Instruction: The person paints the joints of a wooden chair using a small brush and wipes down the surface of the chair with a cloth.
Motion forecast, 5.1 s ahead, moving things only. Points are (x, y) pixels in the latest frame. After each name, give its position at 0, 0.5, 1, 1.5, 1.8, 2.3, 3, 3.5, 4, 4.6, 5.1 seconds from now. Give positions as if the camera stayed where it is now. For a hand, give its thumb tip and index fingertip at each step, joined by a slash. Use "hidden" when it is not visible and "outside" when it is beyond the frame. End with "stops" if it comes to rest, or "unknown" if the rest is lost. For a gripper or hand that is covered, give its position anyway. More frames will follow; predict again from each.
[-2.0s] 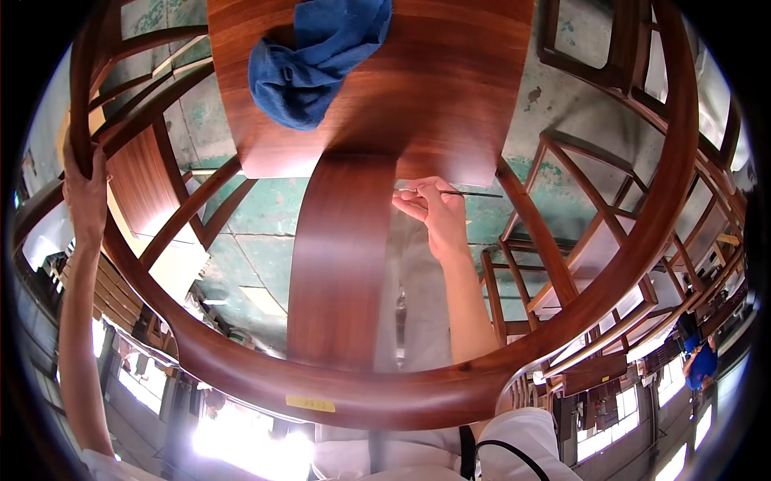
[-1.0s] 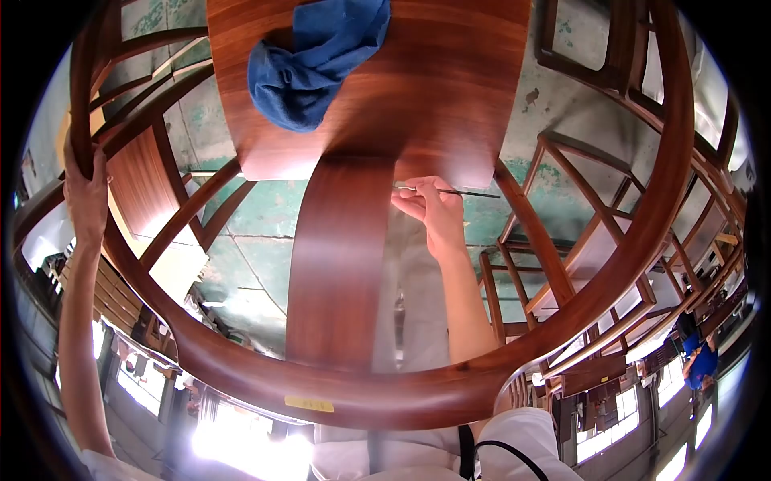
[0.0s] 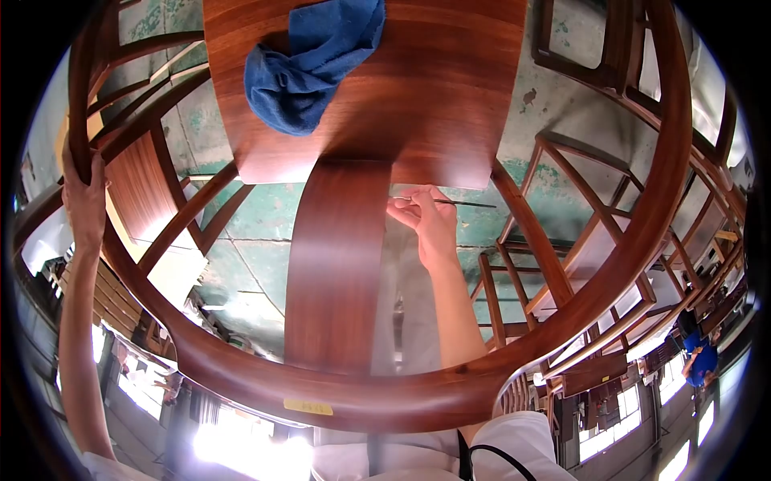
small thin paintbrush: (443, 201) (443, 200) (445, 202) (442, 195) (441, 196) (442, 190) (442, 187) (442, 187) (440, 186) (440, 181) (440, 175)
right hand: (414, 193)/(405, 197) (415, 193)/(405, 200) (415, 195)/(406, 203) (417, 184)/(406, 190) (417, 184)/(405, 188) (415, 180)/(406, 185) (414, 180)/(405, 183) (419, 174)/(408, 177) (419, 172)/(406, 174) (416, 165)/(405, 168) (415, 162)/(407, 166)

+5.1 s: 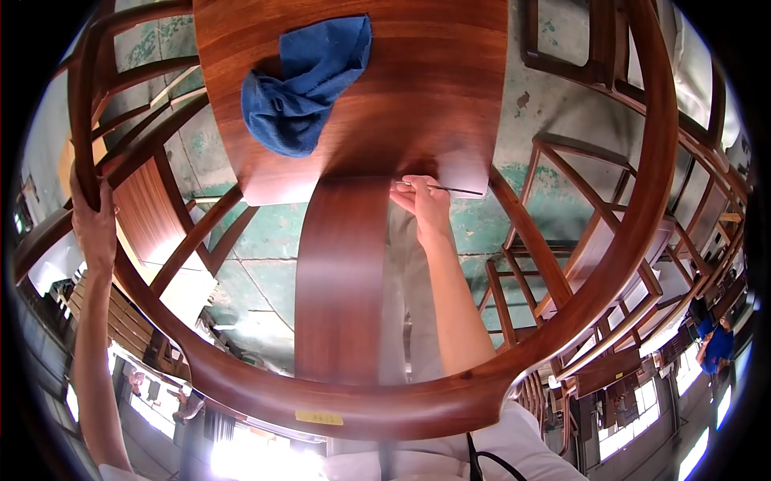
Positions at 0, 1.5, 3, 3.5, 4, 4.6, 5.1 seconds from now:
right hand: (412, 176)/(404, 181) (409, 178)/(404, 183) (409, 175)/(403, 179) (409, 172)/(403, 175) (410, 174)/(403, 178) (411, 188)/(402, 191) (412, 193)/(404, 198)

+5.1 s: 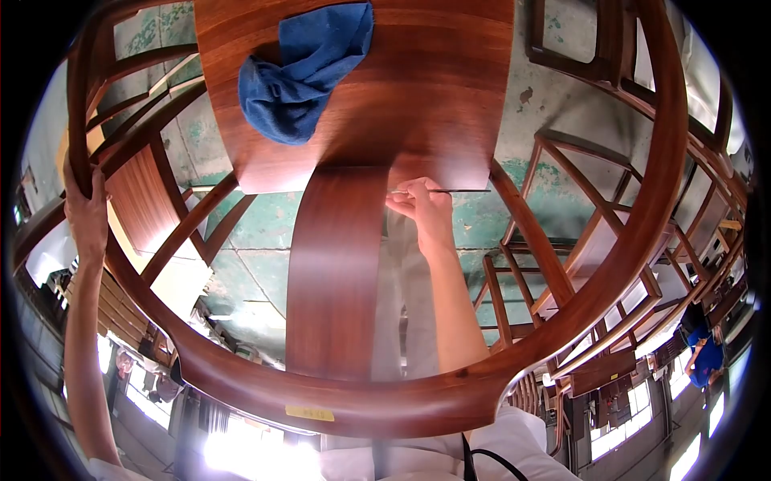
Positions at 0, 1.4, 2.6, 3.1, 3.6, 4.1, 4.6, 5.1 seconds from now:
small thin paintbrush: (437, 191) (471, 293) (442, 202) (435, 182) (435, 180) (436, 174) stops
blue cloth: (302, 73) (363, 255) (375, 51) (364, 49) (365, 49) (365, 48) (367, 49) hidden
left hand: (94, 170)/(77, 151) (365, 234)/(396, 232) (376, 85)/(395, 34) (337, 74)/(369, 27) unknown
right hand: (410, 183)/(402, 188) (461, 280)/(451, 275) (424, 190)/(417, 187) (417, 172)/(408, 171) (416, 171)/(409, 170) (411, 165)/(407, 168) stops

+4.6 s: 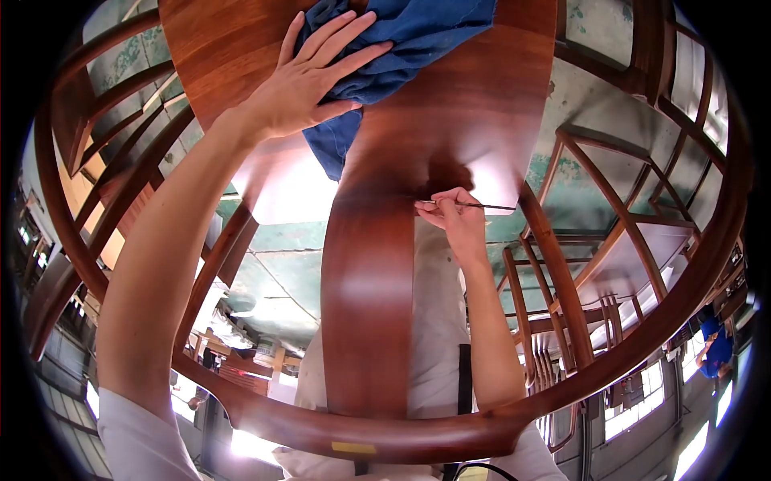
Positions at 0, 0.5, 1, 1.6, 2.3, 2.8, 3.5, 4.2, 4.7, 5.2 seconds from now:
small thin paintbrush: (465, 204) (466, 203) (466, 203) (466, 203) (467, 204) (466, 202) (466, 203) (494, 226) (514, 248) (492, 250)
blue cloth: (381, 63) hidden hidden (383, 62) (383, 62) (384, 61) (406, 94) (425, 125) (435, 180) (413, 36)
right hand: (442, 198)/(435, 200) (440, 196)/(434, 200) (440, 196)/(434, 202) (440, 197)/(435, 202) (441, 197)/(436, 202) (441, 197)/(435, 202) (440, 197)/(435, 203) (476, 215)/(470, 216) (493, 251)/(492, 248) (472, 242)/(463, 237)

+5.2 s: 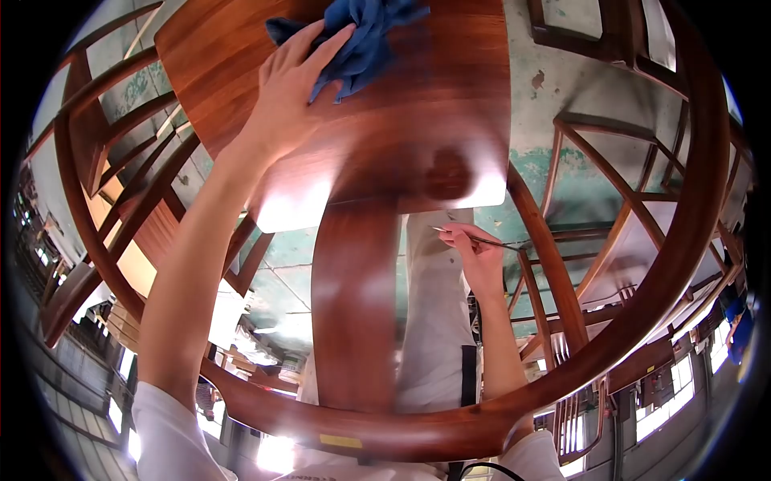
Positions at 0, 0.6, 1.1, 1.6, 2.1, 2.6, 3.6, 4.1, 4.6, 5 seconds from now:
small thin paintbrush: (479, 239) (451, 208) (449, 201) (448, 198) (448, 197) (448, 197) (447, 194) stops
left hand: (330, 80)/(354, 31) (350, 94)/(348, 28) (346, 97)/(347, 26) unknown
right hand: (458, 232)/(449, 229) (429, 200)/(419, 199) (428, 194)/(417, 196) (428, 193)/(417, 196) (427, 192)/(416, 196) (429, 192)/(416, 197) (427, 189)/(415, 195) stops

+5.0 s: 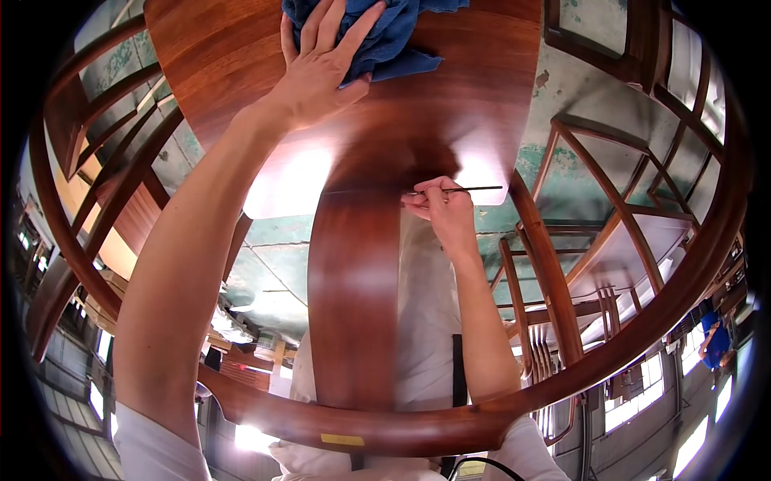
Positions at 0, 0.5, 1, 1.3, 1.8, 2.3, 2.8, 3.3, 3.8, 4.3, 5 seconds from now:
small thin paintbrush: (453, 190) (452, 191) (454, 196) (455, 198) (455, 200) (455, 200) (456, 200) (456, 204) (456, 204) (455, 204) (471, 220)
right hand: (430, 185)/(418, 191) (430, 184)/(417, 192) (433, 190)/(419, 198) (429, 194)/(419, 200) (433, 193)/(420, 203) (433, 193)/(420, 204) (431, 195)/(421, 204) (431, 200)/(421, 209) (432, 199)/(420, 208) (430, 202)/(417, 210) (454, 212)/(439, 219)

